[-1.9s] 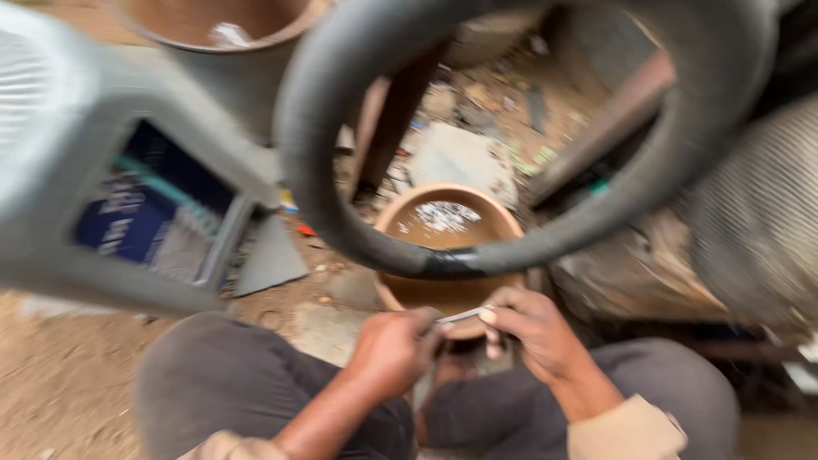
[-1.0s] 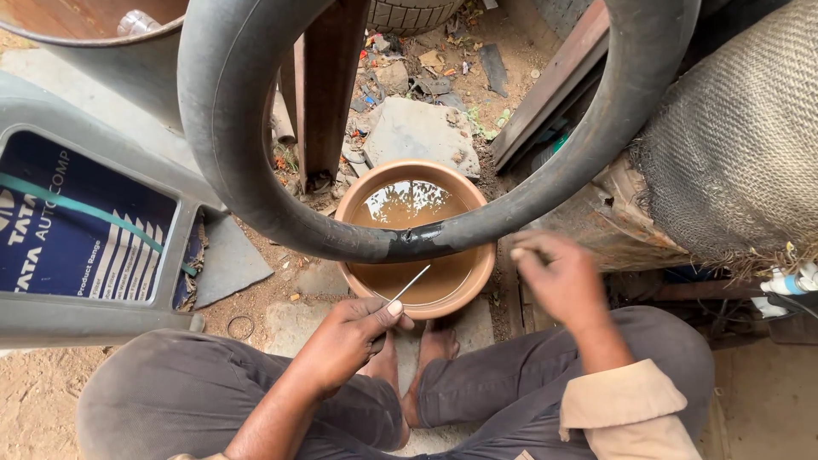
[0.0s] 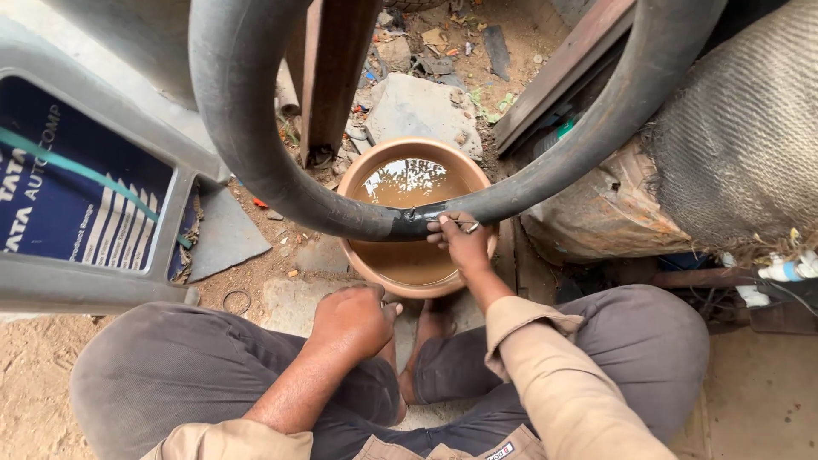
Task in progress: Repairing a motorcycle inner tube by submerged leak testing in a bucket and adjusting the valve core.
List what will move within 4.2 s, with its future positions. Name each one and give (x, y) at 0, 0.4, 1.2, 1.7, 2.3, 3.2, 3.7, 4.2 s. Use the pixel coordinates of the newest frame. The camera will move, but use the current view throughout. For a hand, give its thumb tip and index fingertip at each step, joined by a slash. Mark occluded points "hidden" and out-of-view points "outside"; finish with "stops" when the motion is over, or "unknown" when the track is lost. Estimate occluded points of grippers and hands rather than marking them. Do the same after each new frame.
thin bent metal valve tool: (465, 227) (450, 237) (448, 230) (448, 232) (444, 231) (446, 226) (453, 222) (436, 234)
left hand: (397, 309)/(378, 302) (380, 268)/(361, 249) (397, 262)/(392, 237) stops
right hand: (442, 217)/(437, 218) (431, 225)/(432, 218) (431, 221)/(430, 217) (432, 221)/(431, 216) (431, 220)/(427, 214) (430, 218)/(428, 213) (439, 215)/(435, 211) (426, 224)/(423, 216)

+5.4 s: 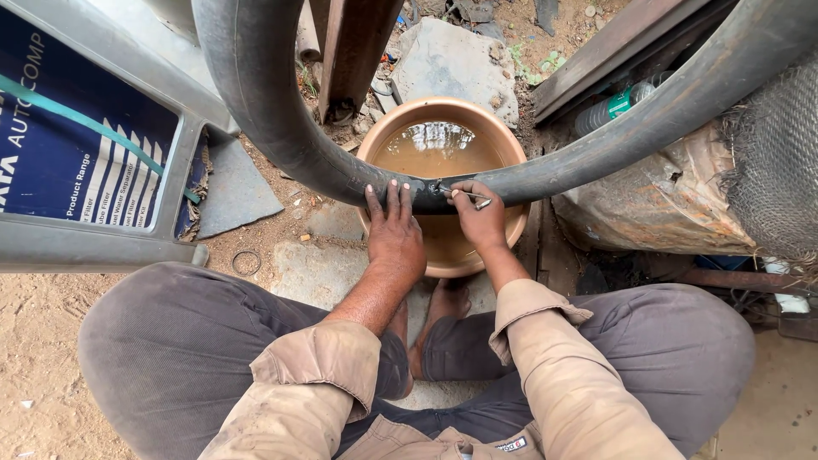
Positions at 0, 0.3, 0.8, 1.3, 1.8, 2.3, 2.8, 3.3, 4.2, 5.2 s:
thin bent metal valve tool: (476, 199) (479, 171) (464, 155) (458, 153) (452, 151) (452, 151) (453, 150) (467, 156) hidden hidden
left hand: (416, 240)/(409, 214) (416, 243)/(408, 216) (419, 241)/(409, 216) (420, 242)/(411, 215) (420, 242)/(412, 215) (420, 245)/(412, 216) (421, 243)/(412, 216) (421, 244)/(412, 216) (419, 230)/(413, 201) (382, 246)/(373, 239)
right hand: (456, 190)/(452, 188) (458, 176)/(453, 184) (452, 161)/(453, 169) (446, 158)/(447, 166) (442, 158)/(444, 165) (443, 160)/(444, 166) (443, 160)/(446, 168) (451, 166)/(451, 173) (460, 212)/(446, 212) (452, 201)/(447, 203)

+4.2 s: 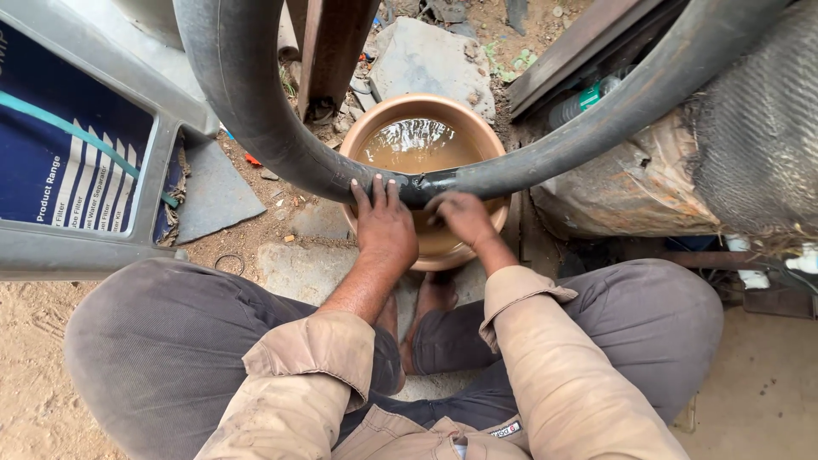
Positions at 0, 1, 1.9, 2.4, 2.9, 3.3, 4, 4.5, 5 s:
black rubber inner tube: (419, 188) (411, 187) (411, 187) (421, 190) (422, 196) (401, 191) (427, 200) (412, 199) (412, 201)
left hand: (403, 224)/(395, 196) (366, 240)/(358, 234) (367, 240)/(357, 232) (395, 209)/(383, 207) (383, 184)/(359, 154) (375, 191)/(353, 169) (379, 179)/(369, 150) (349, 216)/(354, 202) (374, 215)/(395, 189)
right hand: (442, 205)/(429, 206) (435, 195)/(430, 197) (464, 173)/(462, 160) (455, 198)/(454, 183) (600, 134)/(615, 120) (648, 374)/(642, 377) (710, 317)/(704, 323) (463, 192)/(466, 175) (456, 206)/(473, 177)

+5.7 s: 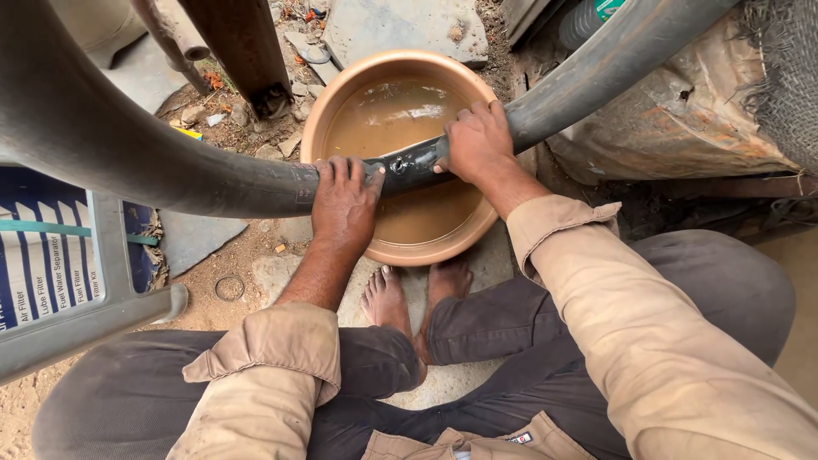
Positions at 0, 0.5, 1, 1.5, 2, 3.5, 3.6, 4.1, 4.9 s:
left hand: (365, 197)/(377, 167) (369, 200)/(375, 170) (370, 198)/(375, 167) (369, 199)/(373, 167) (373, 191)/(361, 171) stops

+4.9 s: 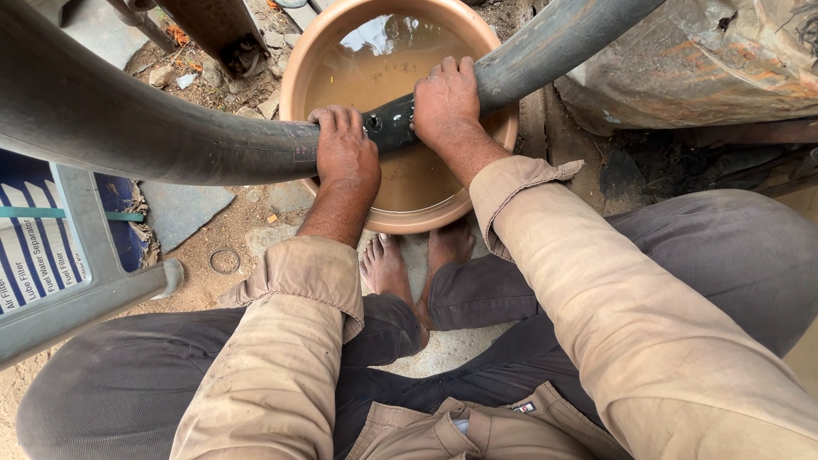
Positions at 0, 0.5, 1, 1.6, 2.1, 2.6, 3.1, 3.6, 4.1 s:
black rubber inner tube: (387, 125) (385, 123) (386, 123) (387, 120) (387, 119) (385, 117) (383, 121) (373, 138) (373, 129)
left hand: (364, 156)/(352, 137) (363, 155)/(352, 135) (365, 152)/(353, 134) (364, 156)/(355, 136) (365, 153)/(357, 134) (358, 146)/(346, 120) (335, 148)/(348, 119) (305, 159)/(303, 139) (241, 124)/(218, 67)
right hand: (422, 118)/(434, 93) (418, 120)/(434, 88) (418, 121)/(432, 87) (417, 119)/(433, 84) (418, 118)/(434, 84) (416, 112)/(434, 66) (430, 114)/(437, 73) (471, 101)/(481, 65) (491, 101)/(502, 77)

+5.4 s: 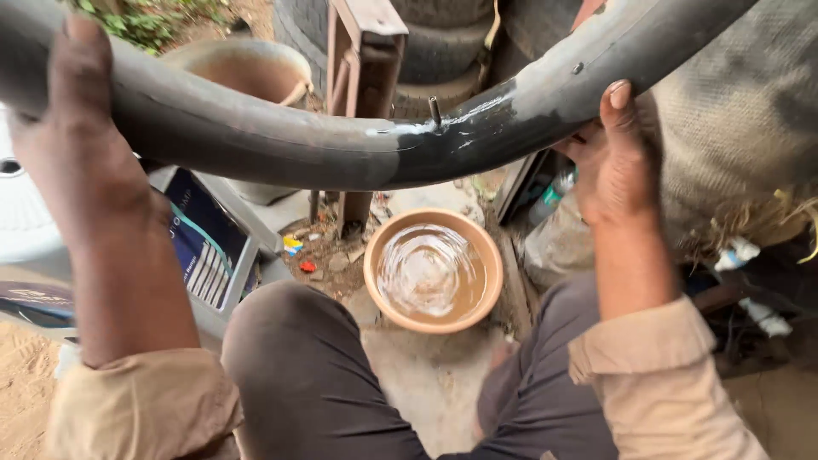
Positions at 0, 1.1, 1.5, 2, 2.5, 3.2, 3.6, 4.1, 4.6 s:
black rubber inner tube: (437, 147) (391, 167) (396, 165) (397, 159) (415, 181) (401, 147) (409, 164) (406, 200) (404, 210)
left hand: (77, 36)/(70, 17) (285, 164)/(275, 155) (293, 174)/(279, 162) (262, 213)/(251, 160) (184, 243)/(200, 207) (268, 213)/(222, 151) (273, 216)/(233, 162) (268, 223)/(251, 203) (277, 215)/(264, 203)
right hand: (618, 97)/(597, 60) (519, 185)/(520, 163) (522, 181)/(518, 161) (569, 175)/(561, 141) (608, 214)/(609, 164) (599, 196)/(589, 135) (624, 187)/(584, 157) (601, 205)/(577, 174) (566, 203)/(569, 173)

